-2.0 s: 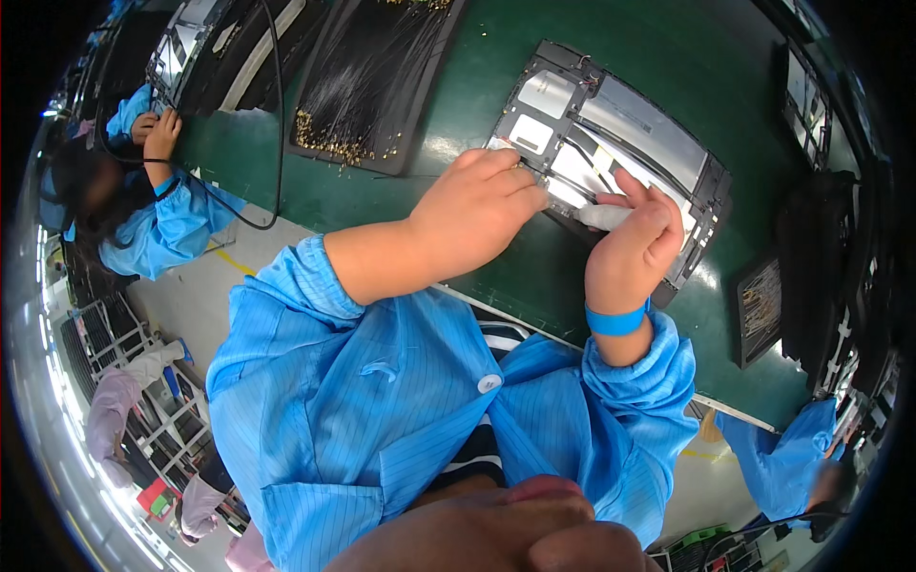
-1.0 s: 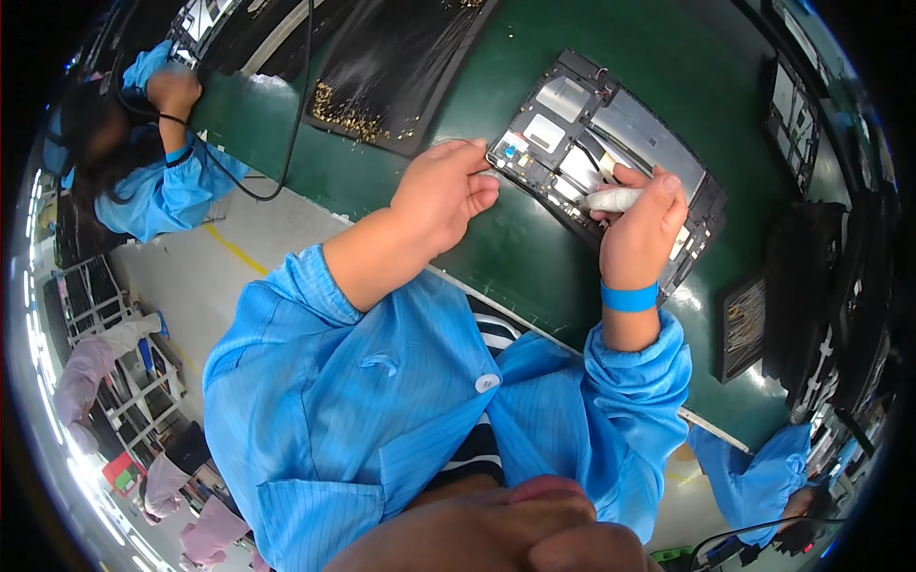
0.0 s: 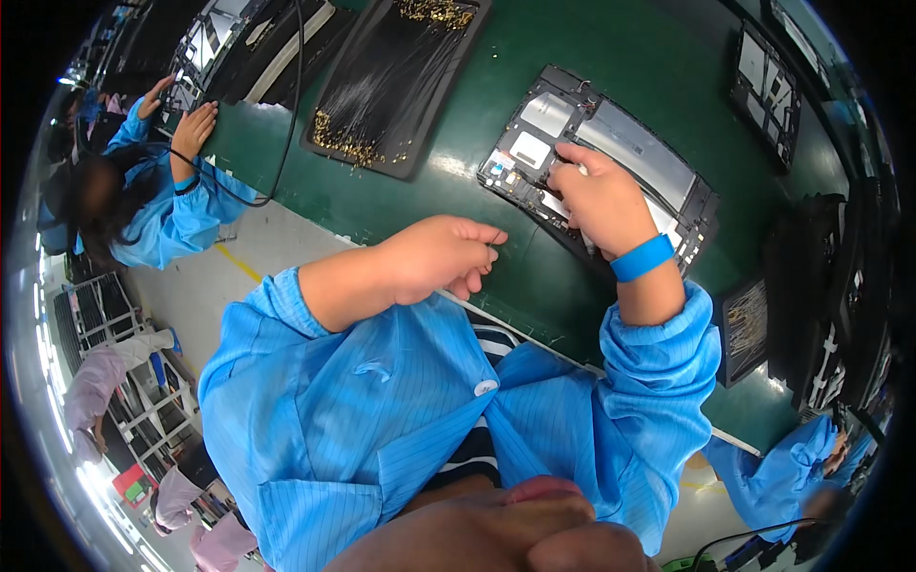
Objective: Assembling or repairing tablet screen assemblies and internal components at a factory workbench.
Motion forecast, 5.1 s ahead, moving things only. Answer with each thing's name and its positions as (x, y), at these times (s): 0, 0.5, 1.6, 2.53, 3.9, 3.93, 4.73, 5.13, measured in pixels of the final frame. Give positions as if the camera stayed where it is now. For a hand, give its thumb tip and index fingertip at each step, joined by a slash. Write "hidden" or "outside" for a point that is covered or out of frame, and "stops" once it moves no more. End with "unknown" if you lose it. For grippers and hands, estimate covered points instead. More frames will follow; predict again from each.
open tablet assembly on foam pad: (601, 172) (601, 172) (601, 172) (601, 172) (612, 69) (604, 59) outside outside
open tablet assembly on foam pad: (766, 93) (766, 93) (766, 93) (766, 93) (766, 93) (766, 93) (766, 93) outside
white tape-wrapped pressing tool: (581, 172) (566, 177) hidden (651, 284) (626, 223) (620, 207) (605, 249) (599, 242)
thin black antenna cable: (535, 223) hidden hidden (566, 134) hidden hidden hidden hidden
left hand: (490, 259)/(502, 243) (499, 235)/(508, 223) (534, 303)/(572, 277) (587, 260)/(602, 254) (566, 79)/(571, 100) (561, 69)/(565, 88) outside outside
right hand: (564, 167)/(558, 156) (544, 176)/(545, 161) (659, 352)/(666, 346) (696, 294)/(695, 272) (646, 144)/(624, 158) (642, 126)/(621, 143) (610, 195)/(604, 193) (575, 219)/(578, 205)

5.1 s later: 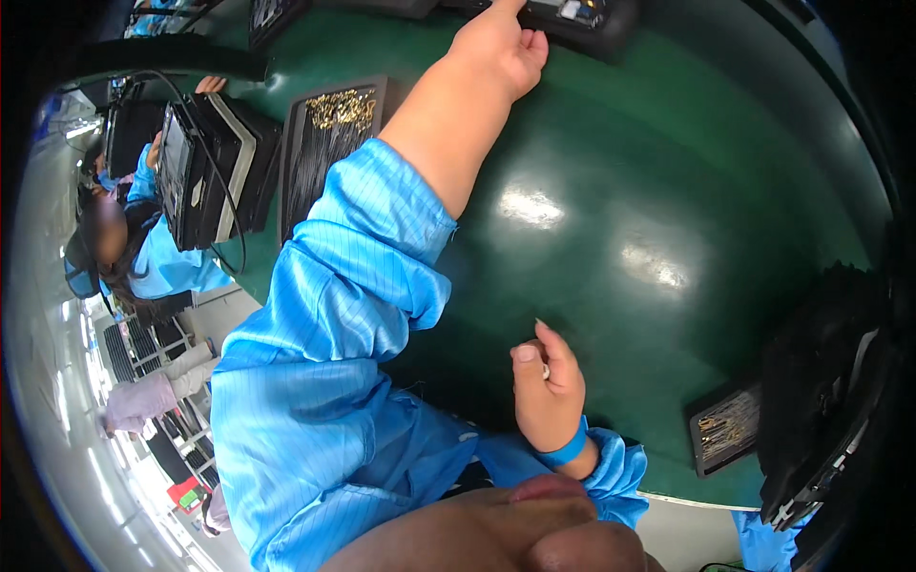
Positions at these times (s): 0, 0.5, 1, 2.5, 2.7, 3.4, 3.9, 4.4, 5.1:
open tablet assembly on foam pad: (565, 14) (602, 241) (558, 308) stops
white tape-wrapped pressing tool: (545, 372) (492, 390) (467, 397) (532, 413) (534, 384) (536, 365) (537, 353) (532, 359) hidden
thin black antenna cable: hidden hidden hidden (370, 324) (371, 322) (369, 324) (430, 313) (487, 367) (522, 265)
left hand: outside/(528, 5) (497, 204)/(518, 195) (351, 166)/(340, 159) (465, 354)/(475, 351) (466, 354)/(478, 349) (463, 364)/(473, 352) (405, 297)/(421, 303) (465, 371)/(480, 358) (449, 337)/(462, 345)
right hand: (518, 354)/(531, 327) (465, 384)/(475, 356) (439, 397)/(451, 372) (559, 382)/(548, 358) (576, 388)/(574, 355) (485, 379)/(498, 361) (572, 352)/(582, 313) (554, 326)/(549, 298) (727, 432)/(730, 428)

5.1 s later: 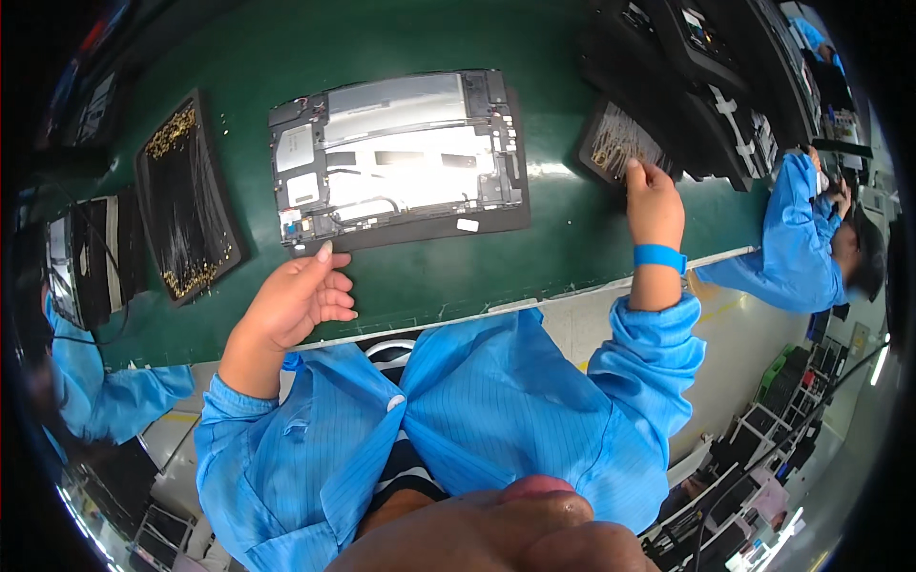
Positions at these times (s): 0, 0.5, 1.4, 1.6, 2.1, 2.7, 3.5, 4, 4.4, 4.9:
open tablet assembly on foam pad: (398, 160) (398, 160) (398, 160) (398, 160) (398, 160) (398, 160) (398, 160) (398, 160) (399, 192) (330, 66)
white tape-wrapped pressing tool: hidden hidden (503, 289) (504, 318) (522, 228) (493, 201) (489, 200) (511, 183) (553, 266) (424, 200)
thin gray antenna cable: hidden (658, 179) (442, 292) (452, 291) (443, 212) (447, 211) (449, 211) hidden hidden hidden
left hand: (323, 245)/(347, 261) (356, 287)/(358, 271) (405, 304)/(418, 275) (431, 298)/(440, 272) (427, 227)/(433, 208) (433, 224)/(432, 213) (431, 227)/(434, 213) (341, 165)/(341, 147) (282, 175)/(299, 172) (325, 121)/(346, 122)
right hand: (632, 156)/(638, 163) (659, 193)/(659, 208) (462, 300)/(469, 307) (461, 280)/(467, 297) (547, 160)/(537, 150) (536, 173)/(534, 152) (523, 177)/(517, 159) (518, 138)/(520, 122) (519, 194)/(508, 226) (409, 115)/(397, 159)

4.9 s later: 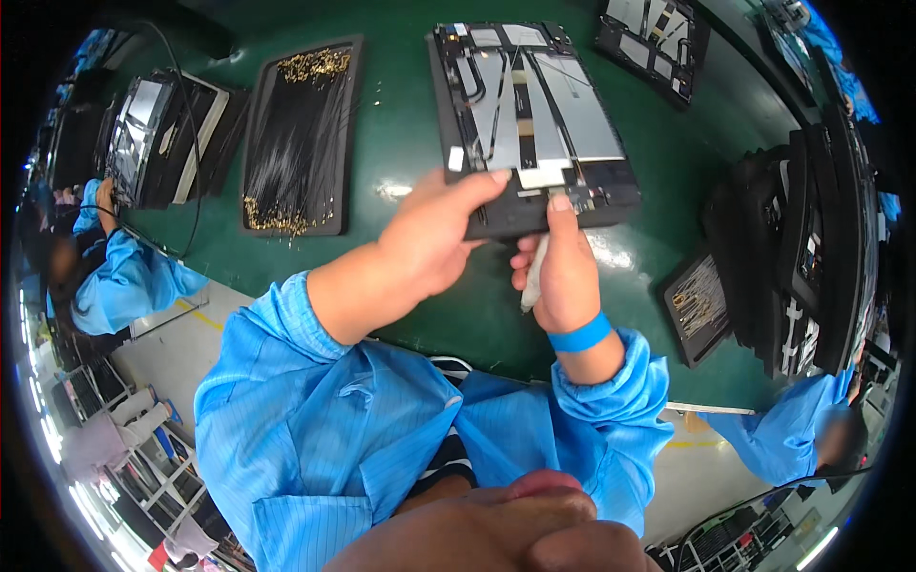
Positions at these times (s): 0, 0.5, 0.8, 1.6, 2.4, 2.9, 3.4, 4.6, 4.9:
open tablet assembly on foam pad: (530, 122) outside outside hidden hidden hidden hidden hidden hidden
open tablet assembly on foam pad: (651, 40) (651, 40) (619, 12) (542, 209) stops
white tape-wrapped pressing tool: (535, 275) (652, 120) (640, 99) hidden (510, 322) (515, 340) (542, 268) (540, 245) (540, 241)
thin black antenna cable: hidden hidden hidden hidden (465, 242) (483, 293) (358, 259) (417, 246) (469, 290)
left hand: (494, 163)/(506, 169) outside/(419, 34) (490, 36)/(471, 69) (330, 117)/(319, 111) (427, 238)/(442, 222) (460, 294)/(476, 282) (469, 264)/(483, 251) (409, 221)/(419, 226) (456, 298)/(463, 293)
right hand: (562, 197)/(528, 223) (680, 89)/(651, 93) (666, 57)/(644, 67) (448, 331)/(445, 320) (487, 269)/(477, 260) (511, 290)/(496, 292) (586, 253)/(583, 229) (587, 216)/(579, 201) (581, 208)/(576, 190)

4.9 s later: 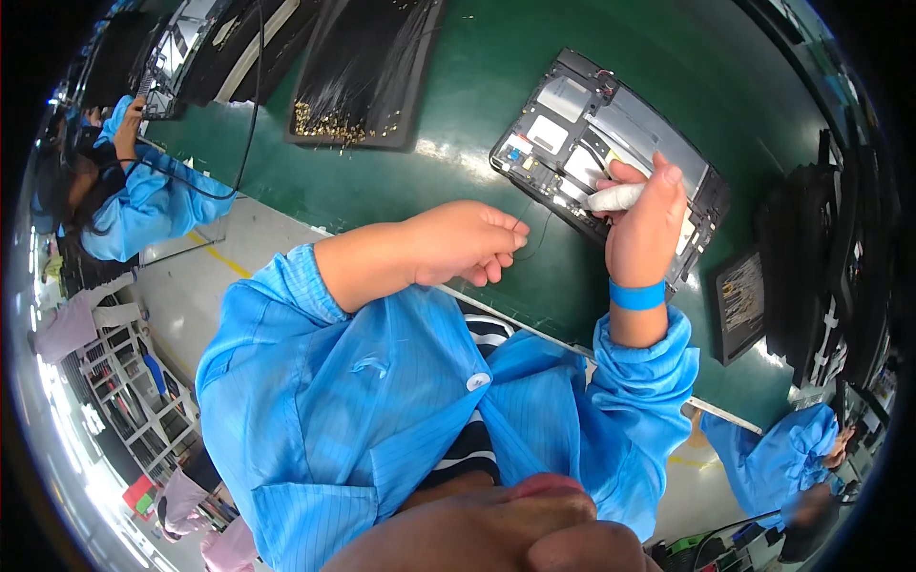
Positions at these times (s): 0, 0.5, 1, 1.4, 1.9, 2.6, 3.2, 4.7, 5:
open tablet assembly on foam pad: (611, 166) (611, 166) (611, 166) (611, 166) (611, 166) (611, 166) (611, 166) (634, 53) outside
white tape-wrapped pressing tool: (615, 197) hidden hidden hidden hidden (629, 348) (674, 280) (694, 187) (702, 88)
thin black antenna cable: (544, 229) (562, 172) (577, 117) (577, 117) (577, 117) (577, 117) (577, 117) hidden hidden
thin gray antenna cable: hidden hidden hidden hidden (748, 311) (525, 223) (527, 187) hidden hidden
left hand: (519, 241)/(522, 241) (519, 204)/(518, 210) (522, 183)/(519, 208) (525, 197)/(521, 211) (529, 203)/(525, 213) (568, 318)/(601, 312) (605, 252)/(619, 245) (529, 110)/(517, 87) (525, 101)/(518, 98)
right hand: (666, 169)/(654, 157) (561, 150)/(560, 152) (741, 305)/(737, 313) (746, 308)/(743, 311) (748, 320)/(743, 325) (592, 343)/(590, 339) (727, 290)/(719, 266) (707, 107)/(685, 127) (743, 52)/(739, 65)

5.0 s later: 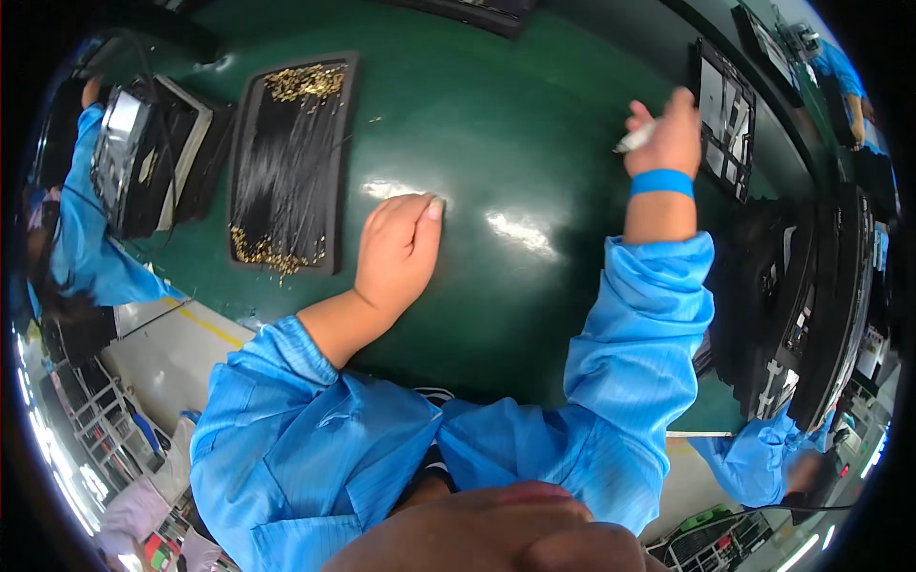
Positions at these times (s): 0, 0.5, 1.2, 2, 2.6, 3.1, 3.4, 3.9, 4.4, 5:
open tablet assembly on foam pad: (724, 114) (711, 97) (536, 236) (503, 301) stops
white tape-wrapped pressing tool: (637, 137) (689, 161) (447, 381) (477, 373) (500, 366) (504, 395) (503, 392) (526, 351) (501, 322) (501, 308)
thin black antenna cable: hidden hidden hidden hidden (475, 300) (475, 348) (479, 347) (462, 316) (465, 314) (449, 316)
left hand: (439, 209)/(434, 202) (449, 224)/(442, 218) (467, 238)/(489, 225) (356, 113)/(349, 104) (436, 307)/(452, 294) (446, 353)/(461, 340) (450, 354)/(463, 341) (448, 322)/(453, 313) (444, 320)/(454, 310) (431, 330)/(431, 315)
right hand: (684, 94)/(681, 100) (725, 146)/(707, 141) (422, 388)/(417, 363) (453, 328)/(446, 315) (498, 313)/(471, 310) (488, 347)/(472, 347) (492, 345)/(481, 349) (558, 308)/(545, 292) (533, 319)/(536, 292) (511, 290)/(510, 277)

